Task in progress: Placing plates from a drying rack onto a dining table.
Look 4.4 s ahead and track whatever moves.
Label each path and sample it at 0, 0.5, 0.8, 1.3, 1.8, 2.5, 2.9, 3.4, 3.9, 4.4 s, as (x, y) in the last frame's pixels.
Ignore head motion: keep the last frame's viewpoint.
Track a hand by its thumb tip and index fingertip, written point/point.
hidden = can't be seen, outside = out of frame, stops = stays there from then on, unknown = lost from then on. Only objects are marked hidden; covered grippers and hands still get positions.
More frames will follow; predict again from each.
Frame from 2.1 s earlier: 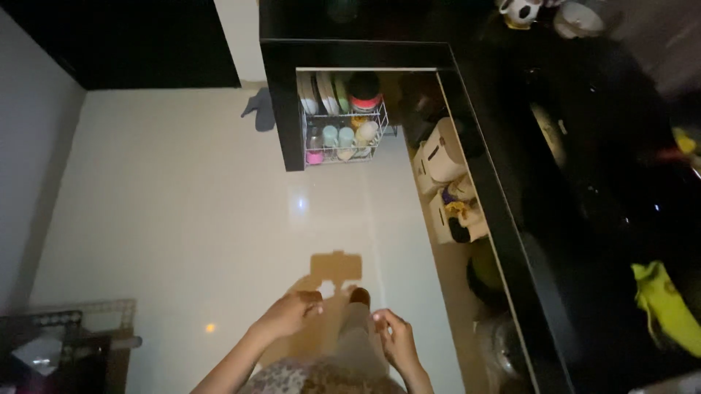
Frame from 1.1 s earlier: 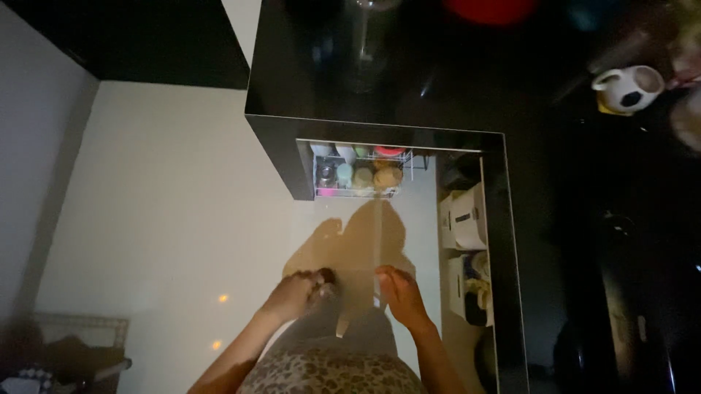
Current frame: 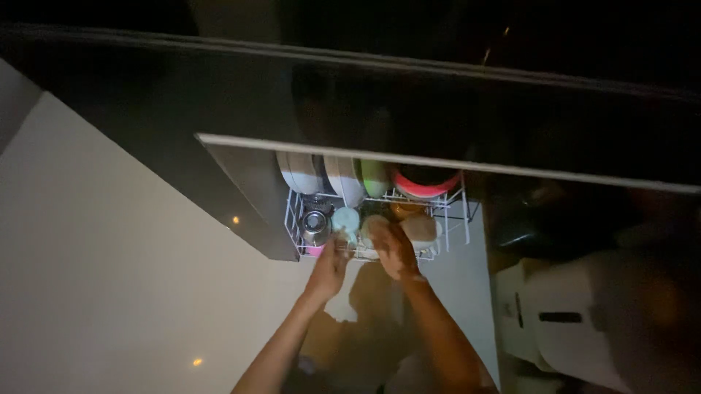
left hand: (345, 256)/(338, 231) (361, 211)/(359, 203) (359, 209)/(355, 201) (359, 210)/(357, 201) (354, 211)/(354, 209) (348, 205)/(348, 206) (347, 209)/(349, 204) (344, 214)/(346, 202) (340, 219)/(343, 213) (347, 219)/(346, 208)
right hand: (371, 236)/(374, 226) (369, 195)/(385, 175) (364, 195)/(378, 169) (373, 193)/(366, 179) (372, 194)/(368, 182) (372, 191)/(370, 182) stops

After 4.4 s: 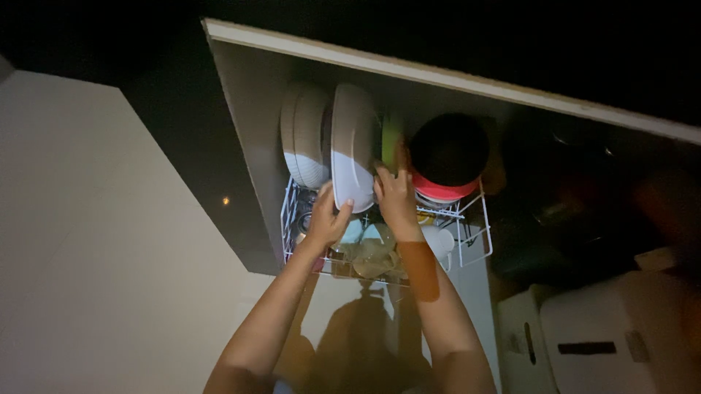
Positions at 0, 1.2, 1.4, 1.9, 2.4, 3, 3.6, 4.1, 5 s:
white square plate: (354, 148) (348, 155) (342, 155) (334, 162) (332, 175) (329, 187) (318, 203) (281, 245) (304, 293)
left hand: (352, 202)/(351, 190) (337, 170)/(335, 192) (324, 167)/(322, 191) (308, 173)/(305, 198) (309, 201)/(307, 223) (309, 226)/(309, 248) (291, 245)/(291, 268) (247, 298)/(255, 310) (271, 355)/(277, 342)

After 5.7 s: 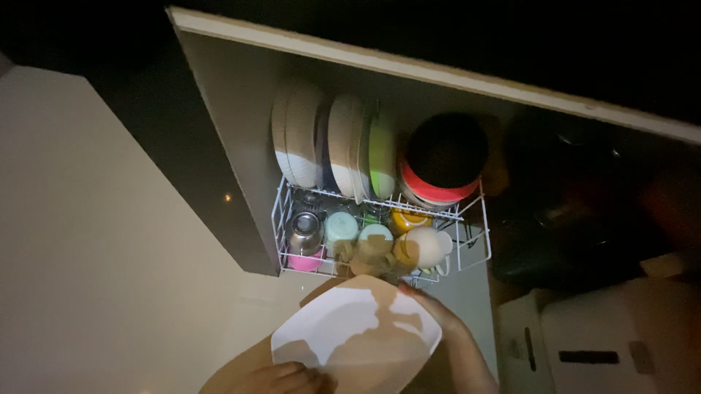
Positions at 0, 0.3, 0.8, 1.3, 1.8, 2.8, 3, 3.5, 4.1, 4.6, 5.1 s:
white square plate: (357, 336) (353, 322) (345, 323) outside outside hidden hidden hidden hidden hidden hidden
left hand: (319, 382)/(324, 381) (286, 360)/(288, 332) (269, 345)/(273, 321) outside/(226, 383) unknown
right hand: (407, 291)/(396, 299) (421, 328)/(408, 313) (426, 305)/(415, 305) (450, 368)/(441, 341) (429, 232)/(423, 262) unknown

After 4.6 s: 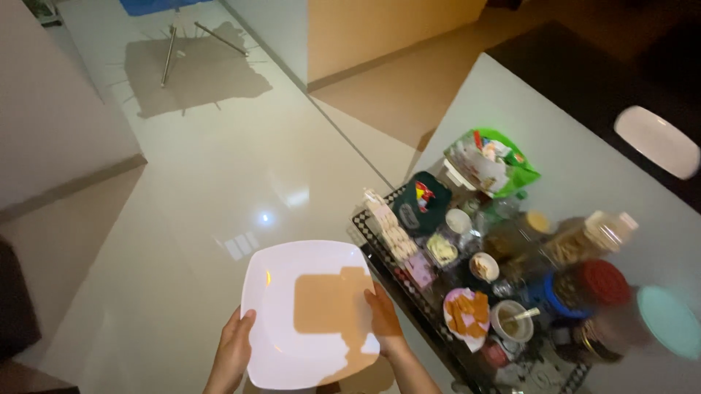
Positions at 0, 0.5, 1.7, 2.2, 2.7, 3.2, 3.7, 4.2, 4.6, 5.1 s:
white square plate: (310, 314) (292, 244) (318, 146) (330, 132) (343, 130) (364, 149) (381, 165) stops
left hand: (249, 317)/(254, 307) (242, 232)/(246, 230) (284, 129)/(286, 134) (302, 104)/(308, 109) (323, 100)/(329, 107) (349, 124)/(352, 133) (379, 138)/(388, 145) (389, 141)/(399, 148) (393, 143)/(403, 150) (397, 148)/(407, 156)
right hand: (369, 295)/(362, 285) (341, 230)/(344, 228) (354, 137)/(353, 136) (365, 137)/(367, 138) (368, 143)/(374, 143) (383, 158)/(390, 162) (391, 175)/(398, 192) (371, 170)/(377, 179) (367, 166)/(374, 176) (370, 171)/(375, 182)

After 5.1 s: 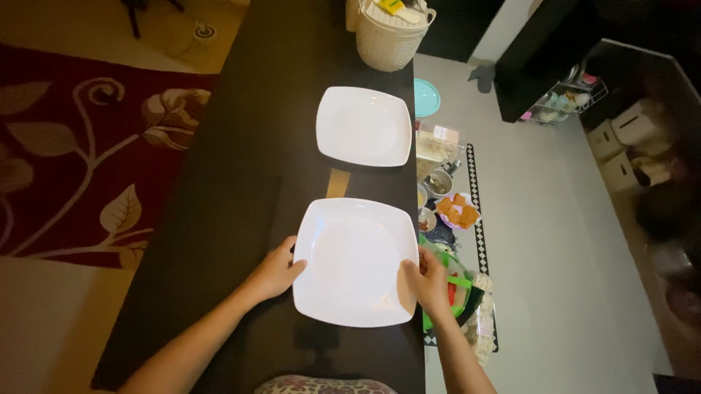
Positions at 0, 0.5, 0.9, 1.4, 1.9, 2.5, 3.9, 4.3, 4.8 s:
white square plate: (356, 262) (356, 240) (353, 232) (356, 229) (358, 231) (353, 233) (350, 248) stops
white square plate: (364, 126) (364, 126) (364, 126) (364, 126) (364, 126) (364, 126) (364, 126) (355, 135) (353, 136)
left hand: (303, 264)/(300, 244) (299, 264)/(300, 241) (295, 261)/(296, 233) (296, 252)/(292, 226) (295, 254)/(292, 225) (291, 256)/(287, 225) (296, 192)/(285, 183) (309, 154)/(298, 152) (304, 157)/(301, 153)
right hand: (407, 264)/(412, 248) (405, 269)/(416, 254) (402, 264)/(411, 249) (398, 255)/(407, 240) (397, 255)/(406, 240) (395, 256)/(403, 244) (411, 211)/(416, 205) (400, 163)/(409, 158) (396, 167)/(403, 157)

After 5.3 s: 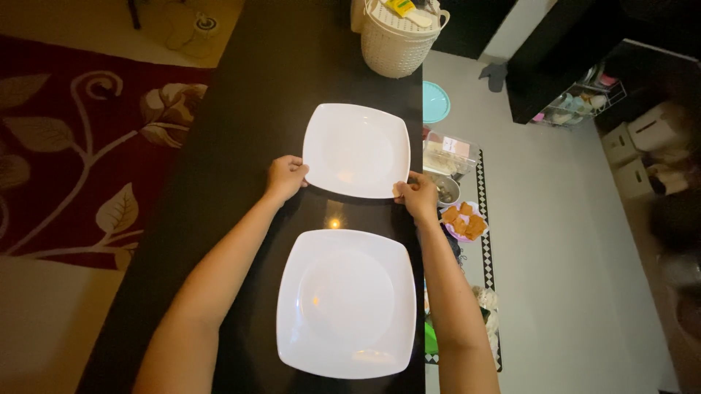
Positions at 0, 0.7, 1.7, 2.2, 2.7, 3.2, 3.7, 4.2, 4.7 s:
white square plate: (346, 303) (346, 303) (332, 257) (357, 275) (477, 361) (477, 361) hidden hidden hidden
white square plate: (356, 151) (351, 151) (371, 119) (371, 119) (371, 119) (371, 119) hidden hidden hidden
left hand: (304, 169)/(301, 165) (296, 172)/(291, 166) (292, 280)/(290, 252) (292, 281)/(288, 253) (285, 269)/(277, 247) outside outside (540, 385)/(546, 364) (566, 361)/(565, 348)
right hand: (401, 183)/(409, 174) (403, 186)/(409, 183) (408, 294)/(415, 274) (411, 294)/(419, 275) (421, 305)/(435, 284) outside outside outside outside

